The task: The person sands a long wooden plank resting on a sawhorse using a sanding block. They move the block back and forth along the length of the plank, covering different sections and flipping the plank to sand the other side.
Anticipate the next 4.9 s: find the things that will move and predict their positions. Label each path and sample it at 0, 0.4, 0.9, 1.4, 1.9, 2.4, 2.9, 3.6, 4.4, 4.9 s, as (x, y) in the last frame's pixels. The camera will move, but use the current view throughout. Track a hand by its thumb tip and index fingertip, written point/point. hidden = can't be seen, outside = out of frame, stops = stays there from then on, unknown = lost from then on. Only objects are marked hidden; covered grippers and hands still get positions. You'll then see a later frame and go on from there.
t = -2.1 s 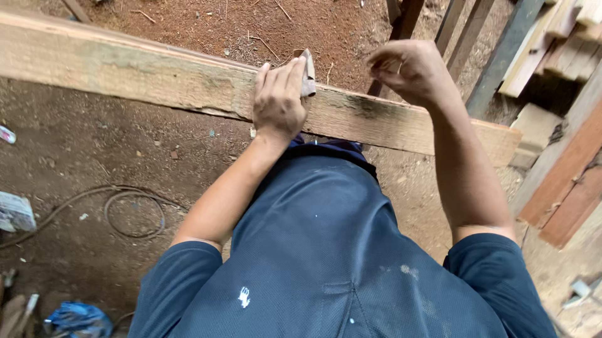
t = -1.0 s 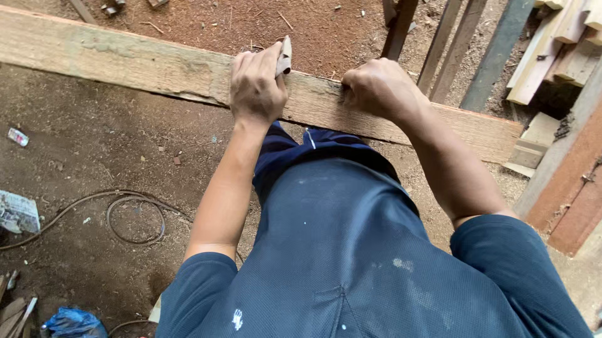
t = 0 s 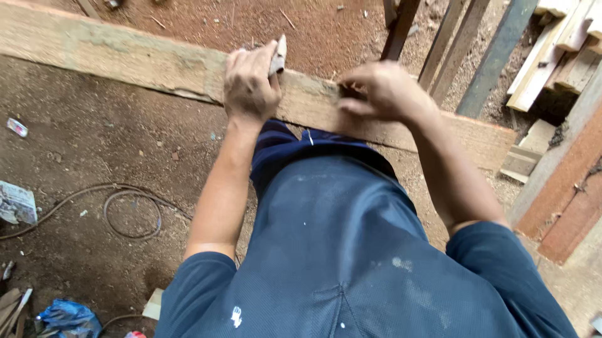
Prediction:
long wooden plank: (246, 82) (245, 80) (247, 81) (242, 75) (241, 75) (242, 80) (244, 77) (215, 73) (205, 74) (206, 75)
folded sandpaper: (278, 56) (279, 55) (281, 53) (280, 52) (284, 52) (285, 53) (286, 54) (281, 52) (266, 55) (264, 56)
left hand: (278, 55)/(272, 40) (274, 56)/(273, 38) (276, 56)/(275, 38) (280, 55)/(275, 38) (277, 54)/(277, 37) (281, 54)/(278, 38) (283, 52)/(282, 41) (277, 58)/(273, 47) (263, 53)/(261, 49) (263, 53)/(260, 50)
right hand: (342, 100)/(343, 91) (336, 118)/(330, 84) (316, 121)/(334, 92) (307, 108)/(333, 77) (308, 114)/(321, 77) (308, 117)/(327, 82) (303, 116)/(321, 80) (328, 120)/(354, 99) (295, 126)/(323, 89) (302, 125)/(321, 88)

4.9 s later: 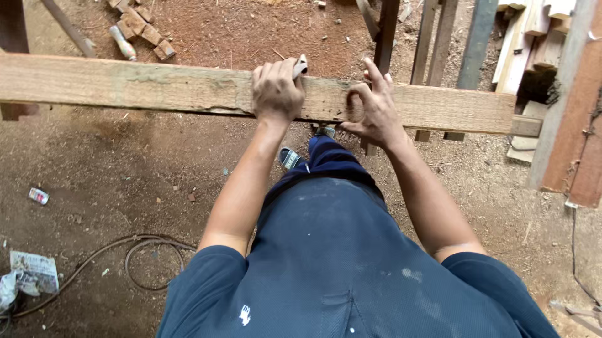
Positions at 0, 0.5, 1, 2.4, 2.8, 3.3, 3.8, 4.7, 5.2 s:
long wooden plank: (249, 92) (250, 94) (258, 95) (289, 95) (306, 94) (308, 89) (303, 95) (317, 99) (317, 99)
folded sandpaper: (299, 68) (303, 69) (307, 70) (317, 69) (317, 69) (317, 63) (329, 69) (299, 113) (313, 106)
left hand: (300, 64)/(294, 64) (303, 68)/(296, 62) (308, 71)/(300, 62) (319, 70)/(310, 59) (316, 70)/(311, 58) (316, 61)/(312, 58) (328, 70)/(325, 64) (317, 115)/(314, 119) (322, 102)/(330, 104)
right hand: (338, 126)/(354, 88) (343, 129)/(355, 91) (342, 129)/(355, 84) (365, 130)/(384, 94) (349, 133)/(362, 80) (371, 91)/(370, 80) (375, 80)/(385, 86) (403, 123)/(416, 94) (417, 119)/(425, 89)

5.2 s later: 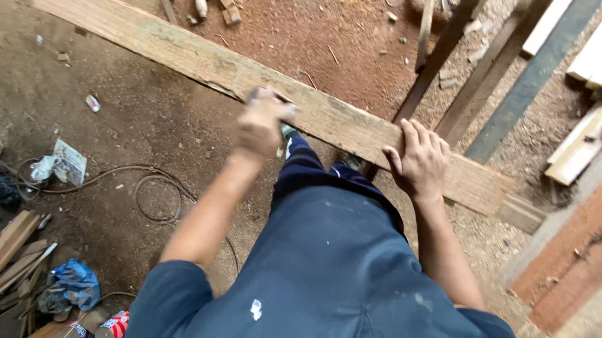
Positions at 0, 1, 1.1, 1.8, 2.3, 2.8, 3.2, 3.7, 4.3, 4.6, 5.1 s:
long wooden plank: (277, 98) (277, 98) (277, 98) (277, 98) (277, 98) (277, 98) (277, 98) (277, 98) (277, 98) (277, 98) (290, 97)
folded sandpaper: (277, 103) (326, 138) (274, 108) (344, 151) (299, 114) (278, 80) (312, 80) (336, 98) (390, 125) (301, 80) (259, 61)
left hand: (286, 102)/(297, 107) (316, 144)/(331, 145) (296, 124)/(311, 124) (332, 141)/(340, 139) (297, 116)/(312, 117) (287, 81)/(293, 82) (320, 84)/(324, 88) (333, 95)/(337, 101) (382, 117)/(387, 126) (309, 90)/(299, 91) (250, 55)/(265, 57)
right hand: (385, 147)/(407, 121) (393, 143)/(414, 118) (382, 157)/(415, 111) (371, 167)/(399, 110) (375, 167)/(405, 111) (373, 166)/(405, 112) (370, 169)/(402, 116) (368, 168)/(400, 117) (376, 170)/(412, 115) (378, 171)/(414, 118) (370, 168)/(409, 118)

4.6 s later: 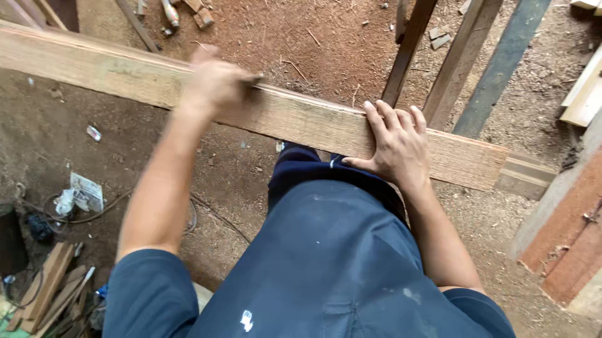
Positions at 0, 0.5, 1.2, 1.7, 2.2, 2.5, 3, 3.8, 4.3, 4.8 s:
long wooden plank: (245, 105) (239, 103) (194, 111) (226, 113) (226, 109) (234, 123) (198, 125) (220, 124) (216, 125) (221, 126)
folded sandpaper: (248, 82) (204, 69) (103, 84) (151, 73) (139, 59) (115, 52) (127, 66) stops
left hand: (259, 91)/(250, 93) (192, 66)/(210, 63) (87, 81)/(105, 68) (153, 76)/(153, 63) (128, 68)/(143, 65) (111, 63)/(115, 51) (125, 67)/(131, 59) (128, 63)/(136, 60) (122, 65)/(131, 60) (125, 66)/(136, 63)
right hand: (344, 165)/(373, 101) (337, 163)/(368, 102) (324, 158)/(353, 106) (324, 143)/(376, 129) (283, 169)/(292, 125) (291, 125)/(331, 86) (246, 142)/(255, 114) (281, 124)/(282, 117) (274, 127)/(276, 115) (292, 97)/(292, 100)

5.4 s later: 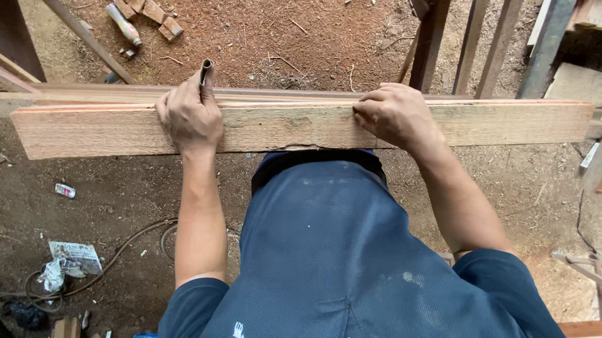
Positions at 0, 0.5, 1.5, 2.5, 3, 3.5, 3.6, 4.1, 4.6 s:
long wooden plank: (296, 128) (290, 127) (274, 130) (258, 135) (265, 139) (267, 135) (271, 133) (278, 121) (279, 124)
folded sandpaper: (206, 74) (203, 74) (205, 76) (206, 78) (200, 79) (191, 85) (189, 86) (194, 75) (196, 84)
left hand: (208, 74)/(207, 71) (205, 76)/(204, 74) (204, 78)/(203, 73) (203, 83)/(202, 78) (196, 85)/(196, 79) unknown
right hand: (354, 113)/(357, 108) (356, 112)/(360, 111) (345, 117)/(354, 117) (290, 167)/(302, 121) (289, 171)/(289, 122) (288, 163)/(287, 134) (287, 162)/(288, 128) (292, 144)/(293, 112) (298, 142)/(293, 111)

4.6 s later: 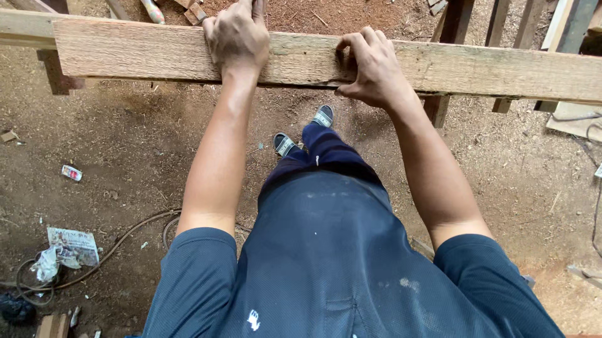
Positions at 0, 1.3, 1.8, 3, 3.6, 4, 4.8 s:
long wooden plank: (329, 61) (350, 57) (358, 54) (367, 42) (340, 49) (335, 46) (346, 51)
folded sandpaper: (256, 6) (293, 26) (375, 53) (339, 44) (273, 77) (351, 71) (328, 93)
left hand: outside/(255, 1) (321, 38)/(322, 37) (356, 53)/(356, 53) (346, 50)/(347, 52) (277, 75)/(280, 74) (341, 73)/(341, 66) (323, 92)/(325, 82)
right hand: (343, 88)/(345, 48) (422, 28)/(437, 13) (424, 24)/(435, 23) (479, 5)/outside (422, 28)/(438, 8) (424, 25)/(437, 10) (417, 28)/(434, 18)

